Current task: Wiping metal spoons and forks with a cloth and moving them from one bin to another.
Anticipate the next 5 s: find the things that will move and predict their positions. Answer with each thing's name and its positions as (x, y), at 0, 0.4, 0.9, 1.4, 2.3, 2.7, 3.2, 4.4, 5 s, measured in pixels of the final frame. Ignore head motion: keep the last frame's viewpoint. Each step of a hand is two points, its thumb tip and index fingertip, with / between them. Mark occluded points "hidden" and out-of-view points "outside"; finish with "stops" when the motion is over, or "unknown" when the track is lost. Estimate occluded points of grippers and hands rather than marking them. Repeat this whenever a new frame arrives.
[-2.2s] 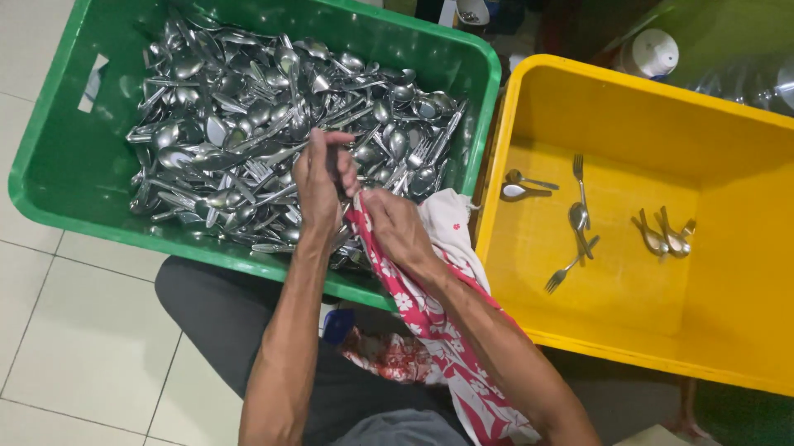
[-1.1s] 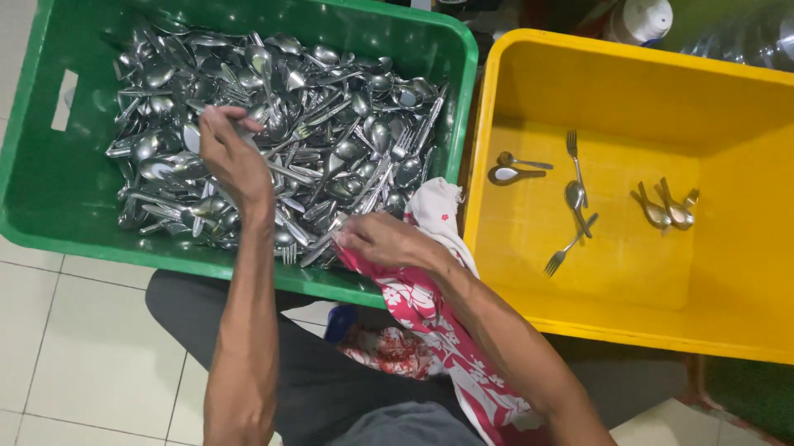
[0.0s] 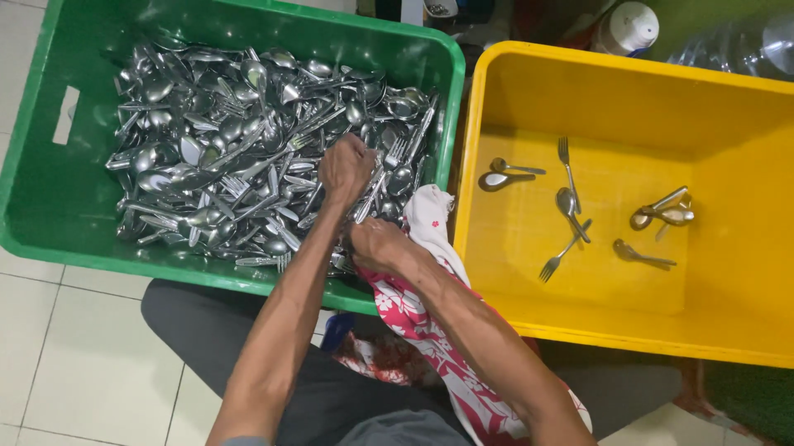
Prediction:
long metal spoon: hidden (291, 133) (304, 199) (309, 210) (310, 187) (295, 183) (324, 200) (351, 184) (331, 192)
left hand: (371, 153)/(365, 155) (290, 142)/(289, 148) (298, 204)/(303, 203) (274, 229)/(281, 226) (279, 158)/(290, 164) (254, 141)/(263, 151) (279, 155)/(290, 165) (345, 200)/(351, 191) (316, 177)/(337, 170)
right hand: (361, 252)/(365, 250) (359, 252)/(357, 251) (347, 189)/(341, 175) (356, 180)/(345, 173) (335, 211)/(328, 211) (339, 226)/(341, 236) (344, 195)/(344, 178) (355, 187)/(359, 175) (330, 219)/(328, 204)

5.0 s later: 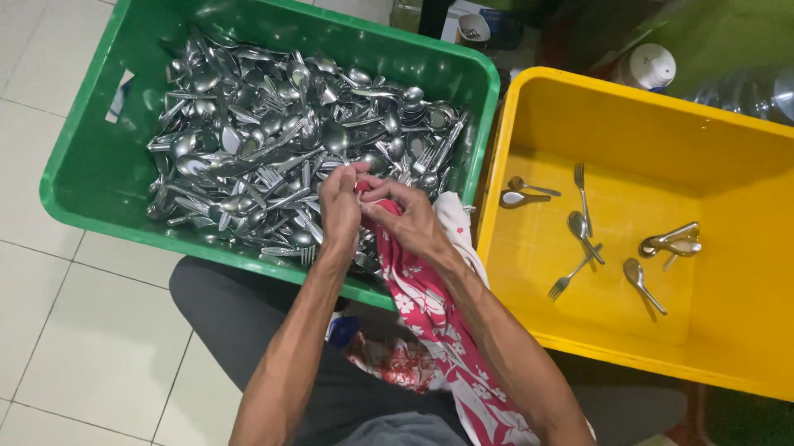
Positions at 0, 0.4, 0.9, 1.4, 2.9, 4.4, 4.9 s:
long metal spoon: (360, 188) (345, 175) (371, 193) (367, 198) (374, 199) stops
left hand: (346, 173)/(367, 168) (338, 192)/(358, 201) (362, 215)/(376, 232) (359, 215)/(373, 229) (364, 214)/(376, 222) (363, 215)/(372, 211) (359, 219)/(371, 208)
right hand: (358, 214)/(357, 199) (384, 182)/(383, 164) (381, 174)/(374, 171) (375, 181)/(368, 177) (380, 176)/(385, 178) (394, 164)/(390, 160) (392, 168)/(389, 169)

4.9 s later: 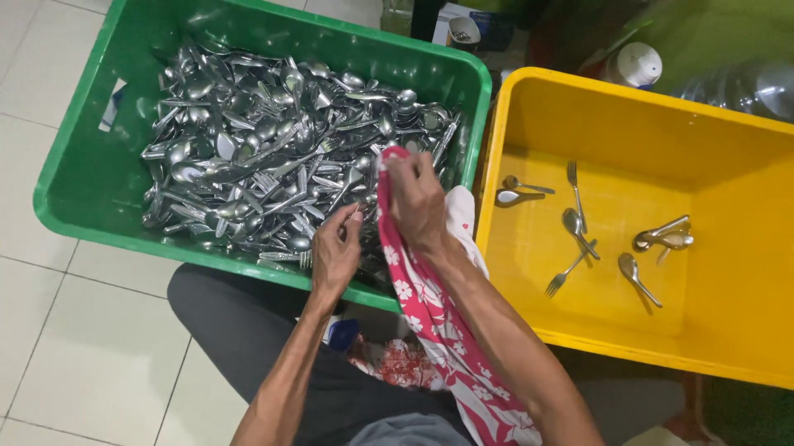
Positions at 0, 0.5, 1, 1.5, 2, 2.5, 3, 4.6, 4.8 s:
red and white floral cloth: (440, 310) (442, 308) (438, 309) (437, 309) (438, 319) (446, 317) (449, 319) (486, 389) (482, 330)
long metal spoon: (371, 196) (378, 195) (372, 182) (354, 182) (328, 173) (359, 172) (357, 193) (640, 319) (640, 319)
left hand: (357, 220)/(368, 209) (363, 215)/(381, 215) (378, 204)/(365, 206) (345, 155)/(370, 166) (316, 138)/(321, 134) (349, 191)/(366, 190) (355, 219)/(352, 192) (476, 434)/(495, 435) (469, 254)/(466, 197)
right hand: (389, 169)/(386, 170) (414, 159)/(404, 149) (371, 187)/(370, 187) (370, 185)/(363, 206) (355, 211)/(356, 223) (372, 188)/(369, 182) (377, 178)/(373, 178) outside (548, 314)/(525, 288)

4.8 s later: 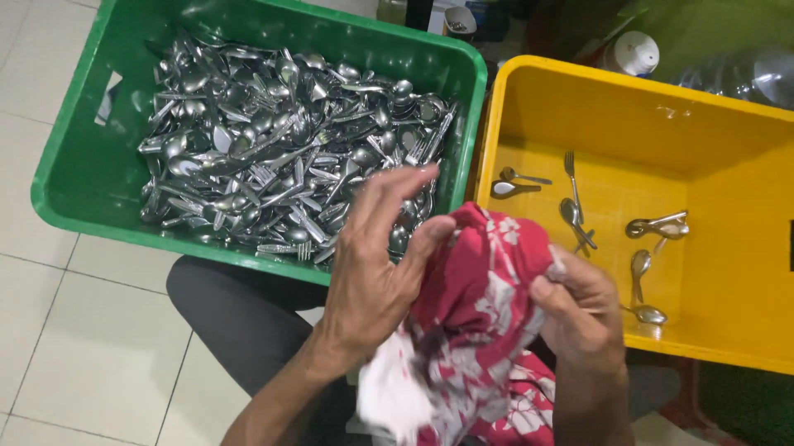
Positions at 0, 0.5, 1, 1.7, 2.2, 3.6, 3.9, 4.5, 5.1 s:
red and white floral cloth: (471, 316) (489, 328) (468, 286) (453, 283) (450, 297) (451, 300) (449, 305) (448, 307) (444, 299)
long metal spoon: hidden hidden hidden hidden (354, 159) (368, 180) (365, 184) (368, 190) (370, 182)
left hand: (455, 240)/(453, 186) (499, 279)/(494, 225) (449, 280)/(439, 300) (351, 145)/(338, 144) (337, 184)/(330, 173) (346, 212)/(364, 227) (346, 211)/(360, 221) (356, 217)/(363, 227) (345, 212)/(363, 218)
right hand: (537, 301)/(514, 276) (518, 300)/(533, 259) (459, 125)/(436, 116) (441, 141)/(432, 146) (417, 151)/(413, 146) (401, 146)/(398, 135) (393, 153)/(388, 131) (380, 158)/(373, 154) (409, 148)/(401, 142)

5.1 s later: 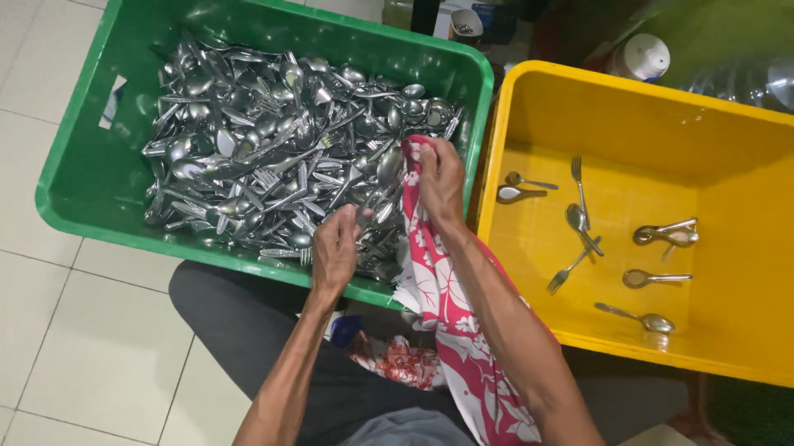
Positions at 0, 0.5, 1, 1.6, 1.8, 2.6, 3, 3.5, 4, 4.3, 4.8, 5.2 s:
red and white floral cloth: (453, 304) (460, 318) (449, 301) (450, 305) (457, 310) (451, 329) (451, 326) (461, 324) (450, 324) (461, 325) (451, 312) (458, 318)
long metal spoon: (381, 183) (379, 189) (376, 161) (397, 156) (423, 142) (359, 166) (344, 159) (363, 173) (373, 189) (365, 195) (382, 190) (376, 186)
left hand: (355, 213)/(373, 220) (360, 213)/(369, 217) (365, 200)/(375, 203) (392, 200)/(398, 210) (429, 247)/(435, 252) (356, 165)/(387, 176) (353, 166)/(373, 162) (352, 191)/(371, 187) (356, 210)/(375, 205) (358, 217)/(366, 204) (369, 218)/(378, 199) (365, 217)/(371, 201)
right hand: (422, 150)/(414, 144) (394, 165)/(394, 161) (408, 164)/(399, 168) (403, 170)/(396, 168) (431, 157)/(412, 156) (375, 195)/(376, 214) (373, 201)/(373, 220) (401, 172)/(397, 153) (397, 158)/(399, 162) (375, 183)/(373, 176) (400, 166)/(397, 176) (407, 164)/(404, 170)

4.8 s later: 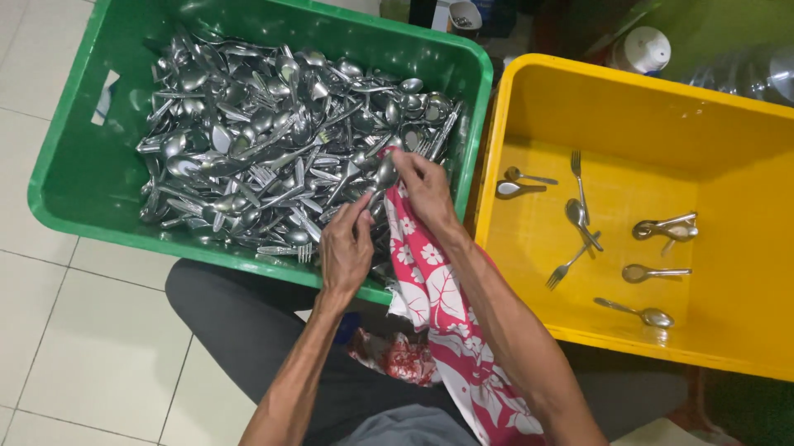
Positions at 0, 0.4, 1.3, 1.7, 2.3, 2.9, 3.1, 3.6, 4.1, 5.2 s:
red and white floral cloth: (449, 310) (456, 316) (447, 314) (452, 307) (446, 314) (450, 332) (450, 335) (449, 334) (444, 310) (453, 340)
long metal spoon: (378, 188) (372, 184) (365, 177) (353, 197) (369, 201) (358, 183) (356, 190) (340, 176) (364, 177) (476, 187)
left hand: (365, 217)/(374, 197) (362, 216)/(368, 199) (363, 185)/(357, 173) (323, 149)/(358, 156) (346, 154)/(379, 171) (340, 152)/(371, 163) (333, 146)/(353, 144) (346, 184)/(374, 182) (358, 202)/(376, 208) (447, 225)/(461, 210)
right hand: (396, 163)/(393, 174) (403, 161)/(401, 168) (380, 198)/(372, 193) (412, 152)/(411, 158) (383, 191)/(373, 180) (373, 210)/(369, 222) (373, 220)/(372, 231) (370, 214)/(368, 221) (380, 161)/(381, 152) (371, 210)/(375, 185)

